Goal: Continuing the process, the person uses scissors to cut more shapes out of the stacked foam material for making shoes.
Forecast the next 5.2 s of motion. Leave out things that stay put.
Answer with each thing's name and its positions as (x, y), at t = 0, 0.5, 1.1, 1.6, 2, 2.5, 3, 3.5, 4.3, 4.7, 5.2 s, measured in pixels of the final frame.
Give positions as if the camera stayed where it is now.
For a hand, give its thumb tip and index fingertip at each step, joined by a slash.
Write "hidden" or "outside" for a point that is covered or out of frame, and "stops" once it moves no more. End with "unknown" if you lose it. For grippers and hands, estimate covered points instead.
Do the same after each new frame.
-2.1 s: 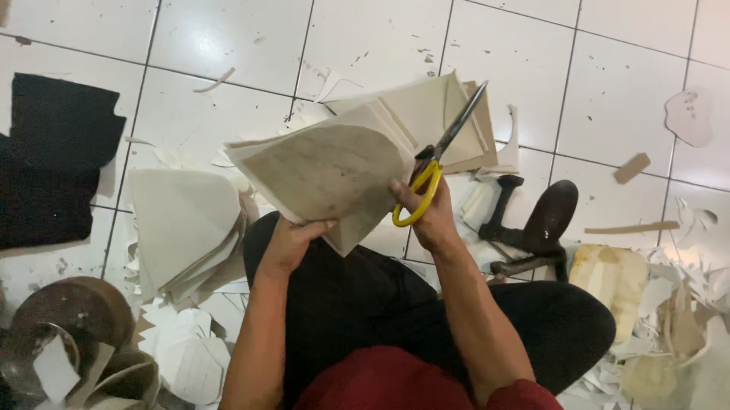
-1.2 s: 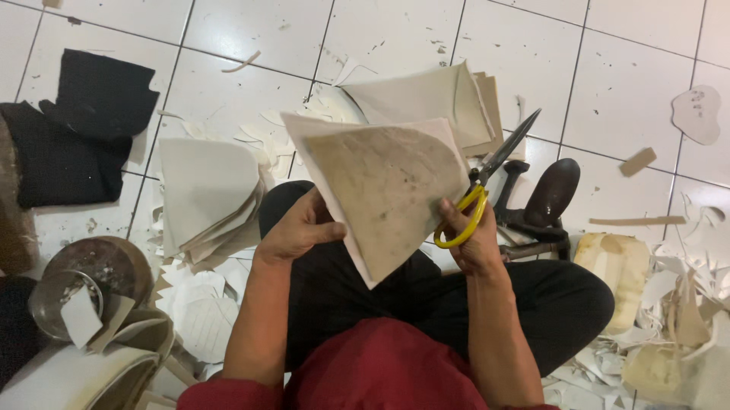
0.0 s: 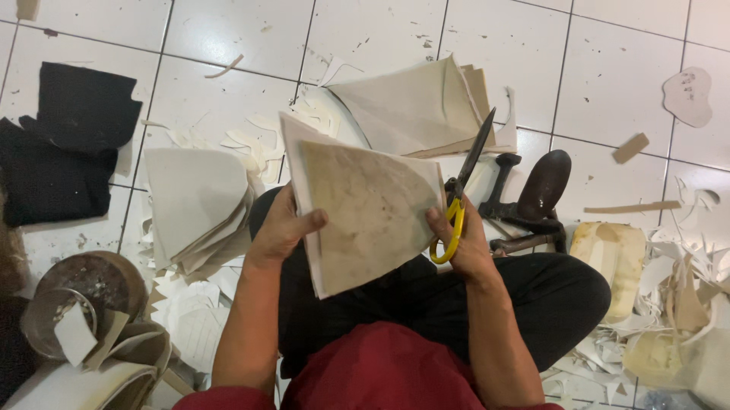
yellow-handled scissors: (459, 196) (463, 194) (432, 232) (435, 221) (435, 227) (438, 231) (437, 233) (444, 235) (438, 242) (438, 245) (451, 236)
stained beige curved template: (367, 211) (368, 206) (338, 167) (350, 178) (346, 177) (345, 187) (336, 189) (346, 206) (354, 216) (350, 214) (373, 243)
stack of white foam sheets: (358, 203) (359, 197) (331, 156) (342, 166) (338, 167) (336, 178) (326, 180) (337, 194) (344, 202) (341, 202) (363, 231)
left hand: (336, 222)/(332, 183) (339, 227)/(345, 197) (323, 210)/(309, 175) (336, 220)/(334, 203) (325, 214)/(317, 177) (326, 224)/(320, 183) (317, 220)/(315, 183) (319, 228)/(322, 195) (328, 236)/(335, 207) (325, 234)/(331, 208) (354, 257)/(362, 235)
right hand: (429, 212)/(431, 205) (433, 205)/(432, 199) (450, 236)/(426, 234) (435, 236)/(408, 227) (431, 240)/(424, 266) (439, 247)/(412, 247) (434, 246)/(436, 261) (439, 249)/(433, 255) (433, 262)/(435, 253) (431, 259)/(441, 269) (426, 251)/(423, 246)

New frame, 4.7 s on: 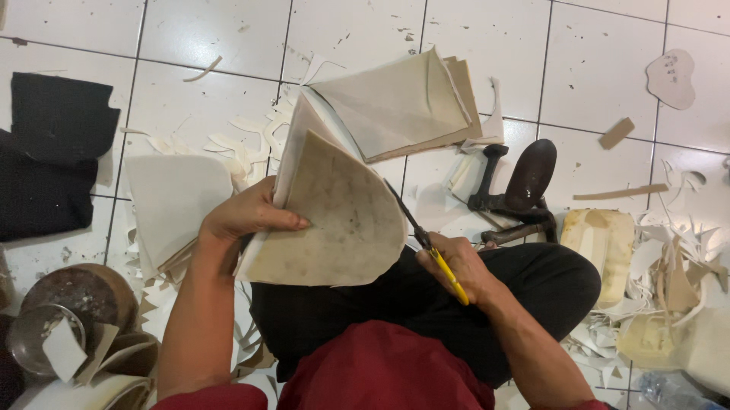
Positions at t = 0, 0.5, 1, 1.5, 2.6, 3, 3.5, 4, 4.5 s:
yellow-handled scissors: (427, 243) (439, 233) (424, 249) (418, 259) (467, 225) (453, 228) (476, 220) stops
stained beige curved template: (335, 216) (361, 244) (357, 261) (361, 273) (395, 238) (389, 238) (412, 208) (424, 218) (422, 219)
stack of white foam sheets: (325, 205) (350, 233) (348, 248) (352, 260) (384, 231) (379, 230) (327, 199) (148, 166) (167, 199)
left hand: (311, 238)/(316, 211) (341, 260)/(350, 236) (362, 239)/(366, 225) (378, 254)/(388, 237) (394, 202)/(396, 199) (382, 218)/(388, 209) (318, 199)/(320, 187) (119, 191)/(103, 167) (148, 213)/(125, 208)
right hand: (421, 257)/(432, 266) (414, 249)/(411, 244) (416, 277)/(418, 262) (410, 268)/(417, 270) (434, 243)/(443, 242) (431, 235)/(442, 234) (454, 228)/(463, 230) stops

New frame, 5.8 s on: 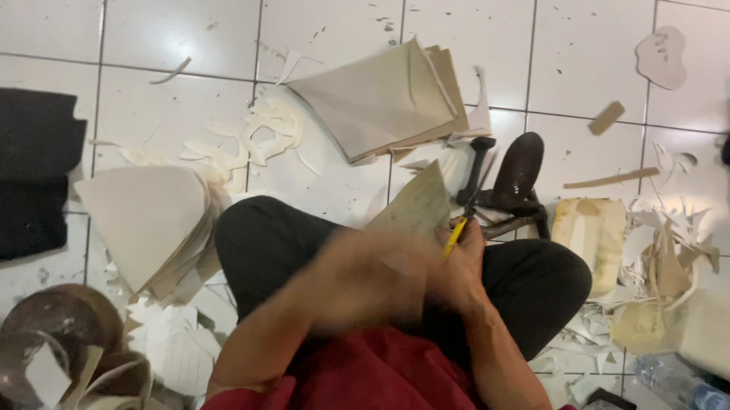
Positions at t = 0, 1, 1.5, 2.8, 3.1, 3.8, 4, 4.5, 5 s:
yellow-handled scissors: (465, 216) (449, 211) (445, 208) (433, 110) (421, 108) (413, 107) (413, 108) (414, 106) (421, 131)
stained beige curved template: (417, 207) (402, 218) (399, 217) (374, 106) (367, 103) (362, 103) (364, 104) (365, 99) (361, 93)
left hand: (417, 275)/(434, 291) (376, 149)/(368, 154) (374, 156)/(368, 152) (342, 124)/(336, 124) (336, 119)/(328, 120) (349, 130)/(321, 131) (348, 132)/(324, 132) (370, 129)/(354, 122) (365, 137)/(353, 122)
right hand: (444, 237)/(455, 232) (431, 232)/(443, 231) (426, 232)/(438, 231) (408, 134)/(427, 134) (400, 130)/(421, 129) (405, 132)/(418, 130) (405, 133)/(418, 130) (407, 133)/(418, 130) (402, 142)/(414, 160)

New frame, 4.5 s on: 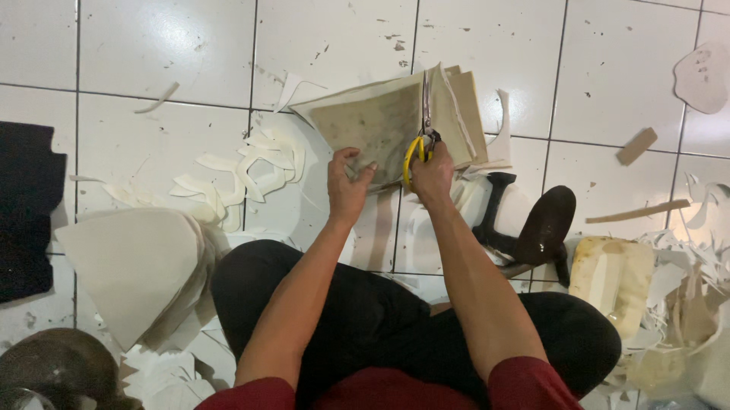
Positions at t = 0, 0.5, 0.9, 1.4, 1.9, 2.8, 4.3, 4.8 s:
yellow-handled scissors: (423, 136) (431, 173) (402, 245) (398, 220) (404, 217) (403, 211) (407, 196) (408, 198)
stained beige curved template: (370, 131) (365, 127) (359, 130) (363, 135) (366, 136) (364, 144) stops
stack of cream and tan foam sheets: (383, 122) (379, 124) (380, 127) (382, 132) (384, 133) (382, 140) (376, 142) (375, 140)
left hand: (375, 170)/(357, 160) (370, 176)/(356, 158) (367, 175)/(350, 158) (375, 184)/(354, 165) (375, 185)/(357, 167) (367, 190)/(351, 168) (364, 182)/(345, 166) (362, 184)/(345, 163)
right hand: (415, 165)/(427, 161) (410, 186)/(423, 203) (416, 238)/(381, 255) (410, 218)/(375, 234) (402, 216)/(391, 242) (413, 207)/(380, 230) (411, 190)/(382, 217) (419, 188)/(391, 218)

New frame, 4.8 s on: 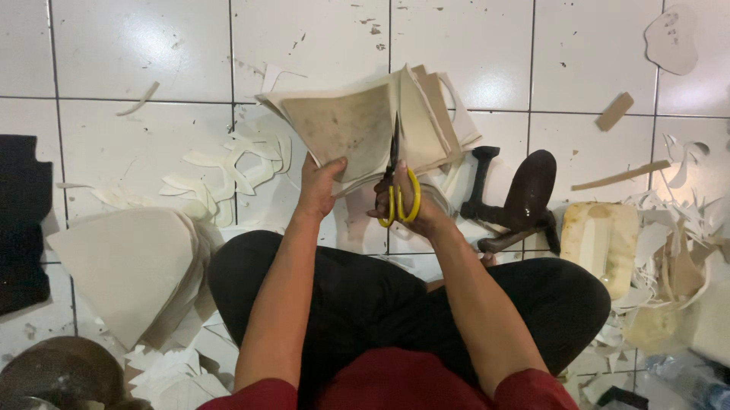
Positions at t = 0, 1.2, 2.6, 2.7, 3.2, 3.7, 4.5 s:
yellow-handled scissors: (394, 175) (400, 154) (412, 136) (415, 146) (495, 231) (458, 327) (442, 321)
stained beige curved template: (346, 129) (346, 120) (315, 117) (316, 125) (326, 250) (254, 287) (221, 280)
stack of cream and tan foam sheets: (358, 123) (348, 117) (314, 111) (316, 119) (325, 231) (255, 260) (234, 256)
left hand: (348, 167)/(331, 149) (351, 163)/(333, 141) (308, 164)/(292, 137) (306, 176)/(290, 144) (302, 290)/(300, 243) (219, 315)/(218, 250) (191, 305)/(205, 249)
right hand: (404, 164)/(379, 197) (393, 137)/(385, 166) (409, 136)/(397, 162) (412, 155)/(401, 167) (416, 254)/(442, 212) (460, 372)/(430, 329) (458, 328)/(425, 330)

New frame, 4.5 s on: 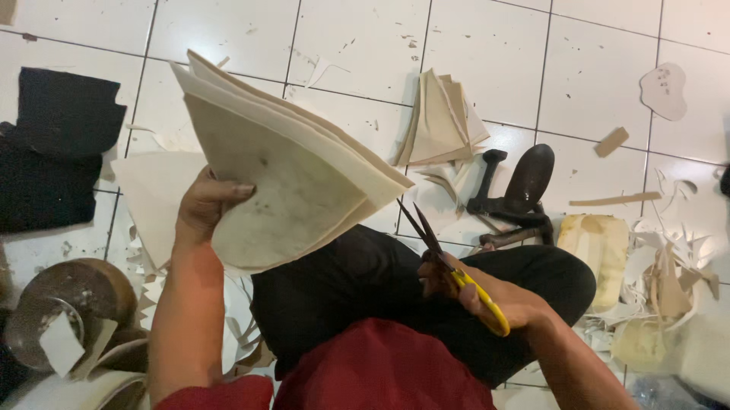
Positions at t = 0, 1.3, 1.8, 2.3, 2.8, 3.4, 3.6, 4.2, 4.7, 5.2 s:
yellow-handled scissors: (447, 264) (454, 255) (455, 256) (449, 256) (442, 256) (442, 251) (440, 253) (440, 250) (429, 250) (435, 247)
stained beige curved template: (274, 188) (304, 206) (304, 204) (320, 217) (325, 220) (335, 225) (337, 228) (352, 239) (349, 239) (362, 250)
stack of cream and tan foam sheets: (287, 171) (312, 185) (312, 184) (324, 198) (330, 202) (340, 207) (342, 210) (356, 222) (352, 223) (366, 236)
left hand: (250, 197)/(264, 164) (272, 214)/(285, 167) (271, 213)/(285, 167) (289, 224)/(302, 186) (300, 226)/(313, 200) (318, 230)/(327, 207) (320, 231)/(330, 209) (332, 244)/(344, 222) (334, 243)/(341, 224) (347, 254)/(354, 236)
right hand: (461, 269)/(431, 274) (447, 280)/(446, 274) (445, 273)/(454, 282) (437, 272)/(441, 272) (440, 274)/(438, 275) (433, 262)/(434, 266) (435, 269)/(432, 273) (426, 263)/(427, 269) (423, 266)/(423, 275) (423, 251)/(427, 267)

